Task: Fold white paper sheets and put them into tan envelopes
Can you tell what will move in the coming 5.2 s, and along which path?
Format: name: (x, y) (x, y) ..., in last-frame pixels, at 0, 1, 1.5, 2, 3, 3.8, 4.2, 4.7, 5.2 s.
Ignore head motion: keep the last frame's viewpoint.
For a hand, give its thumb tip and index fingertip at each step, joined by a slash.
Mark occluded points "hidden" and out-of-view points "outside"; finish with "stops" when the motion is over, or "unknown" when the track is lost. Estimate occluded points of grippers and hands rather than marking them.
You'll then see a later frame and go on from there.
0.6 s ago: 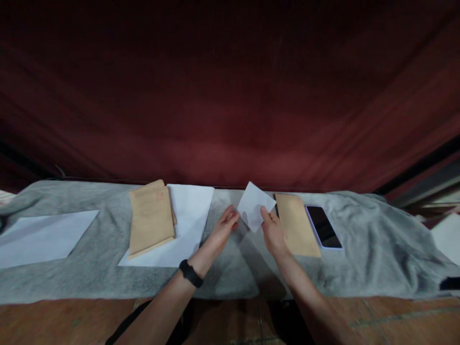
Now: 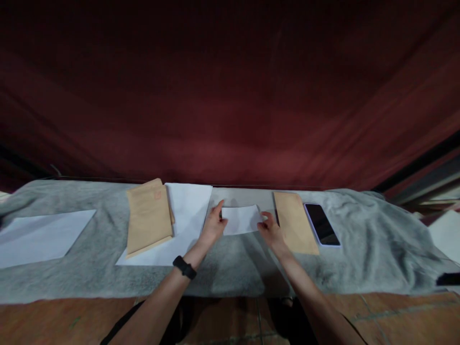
left hand: (225, 221)/(223, 201) (237, 235)/(237, 219) (231, 232)/(225, 217) (241, 229)/(244, 214) (232, 223)/(224, 209) (234, 237)/(237, 220) (233, 235)/(228, 218) (230, 233)/(235, 225) (226, 234)/(235, 229)

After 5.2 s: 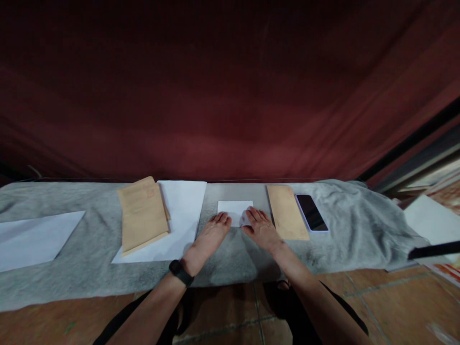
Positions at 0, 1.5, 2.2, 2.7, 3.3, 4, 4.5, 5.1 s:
folded white paper sheet: (235, 214) (236, 218) (243, 220) (235, 222) stops
left hand: (222, 227)/(231, 221) (222, 207)/(223, 207) (235, 221)/(236, 210) (246, 238)/(246, 224) (244, 236)/(246, 221) (227, 225)/(219, 210) (234, 234)/(236, 217) (235, 232)/(226, 216)
right hand: (244, 227)/(246, 212) (252, 208)/(251, 212) (251, 211)/(251, 212) (238, 221)/(234, 212) (240, 226)/(240, 211) (244, 226)/(250, 211) (238, 234)/(239, 218) (244, 229)/(247, 213)

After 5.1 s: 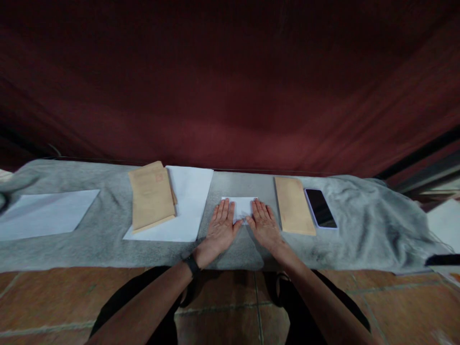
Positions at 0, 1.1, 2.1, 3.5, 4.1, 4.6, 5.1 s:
left hand: (240, 221)/(232, 204) (240, 222)/(229, 205) (236, 215)/(235, 200) (238, 213)/(228, 198) (247, 215)/(246, 203) (256, 214)/(261, 206) (248, 207)/(248, 196)
right hand: (249, 219)/(252, 203) (248, 219)/(252, 204) (244, 218)/(243, 204) (250, 210)/(254, 197) (241, 236)/(241, 218) (241, 244)/(236, 227) (242, 242)/(236, 225)

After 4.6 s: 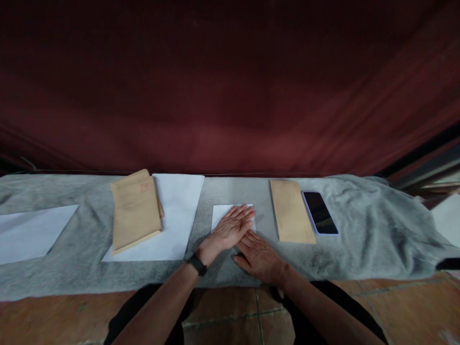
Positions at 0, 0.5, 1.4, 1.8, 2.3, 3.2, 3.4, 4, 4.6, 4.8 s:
folded white paper sheet: (233, 219) (234, 220) (233, 220) (232, 220) (234, 221) (232, 221) (236, 210) (234, 227) (235, 224) (235, 224)
left hand: (250, 224)/(256, 214) (241, 216)/(242, 204) (245, 243)/(250, 226) (238, 233)/(242, 216) (227, 219)/(225, 205) (220, 211)/(223, 209) (222, 203)/(224, 204) (220, 242)/(222, 245) (221, 239)/(229, 236) (230, 229)/(234, 215)
right hand: (234, 260)/(229, 240) (235, 257)/(229, 238) (249, 222)/(247, 207) (243, 231)/(240, 213) (243, 230)/(242, 212) (245, 226)/(244, 208) (254, 214)/(259, 193) (251, 237)/(240, 228) (239, 231)/(235, 217) (238, 232)/(236, 216)

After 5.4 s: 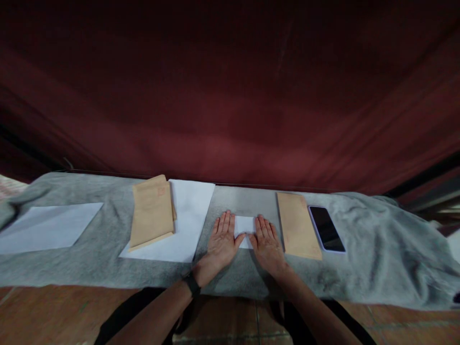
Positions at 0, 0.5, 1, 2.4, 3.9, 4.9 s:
left hand: (242, 234)/(234, 215) (242, 235)/(232, 216) (236, 233)/(229, 217) (237, 240)/(240, 223) (241, 237)/(244, 221) (239, 236)/(243, 220)
right hand: (252, 236)/(255, 220) (254, 235)/(257, 218) (246, 240)/(252, 224) (244, 244)/(244, 227) (246, 245)/(246, 228) (247, 241)/(246, 225)

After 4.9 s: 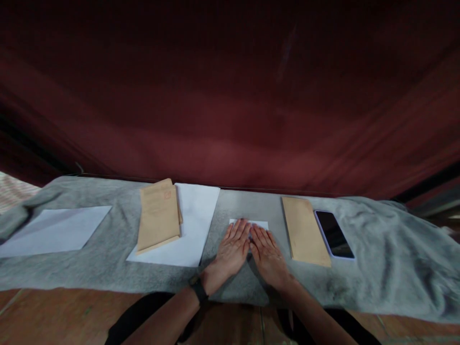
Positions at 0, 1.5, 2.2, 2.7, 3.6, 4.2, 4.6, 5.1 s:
folded white paper sheet: (249, 235) (249, 237) (249, 236) (249, 235) (251, 212) (250, 243) stops
left hand: (246, 241)/(249, 225) (247, 251)/(244, 230) (245, 256)/(247, 236) (238, 241)/(235, 224) (231, 224)/(239, 223) (229, 257)/(243, 249) (246, 248)/(246, 232) (248, 244)/(244, 227)
right hand: (253, 246)/(253, 229) (261, 247)/(268, 229) (255, 257)/(257, 236) (265, 244)/(263, 228) (273, 223)/(264, 219) (269, 248)/(258, 241) (253, 250)/(252, 232) (258, 244)/(258, 227)

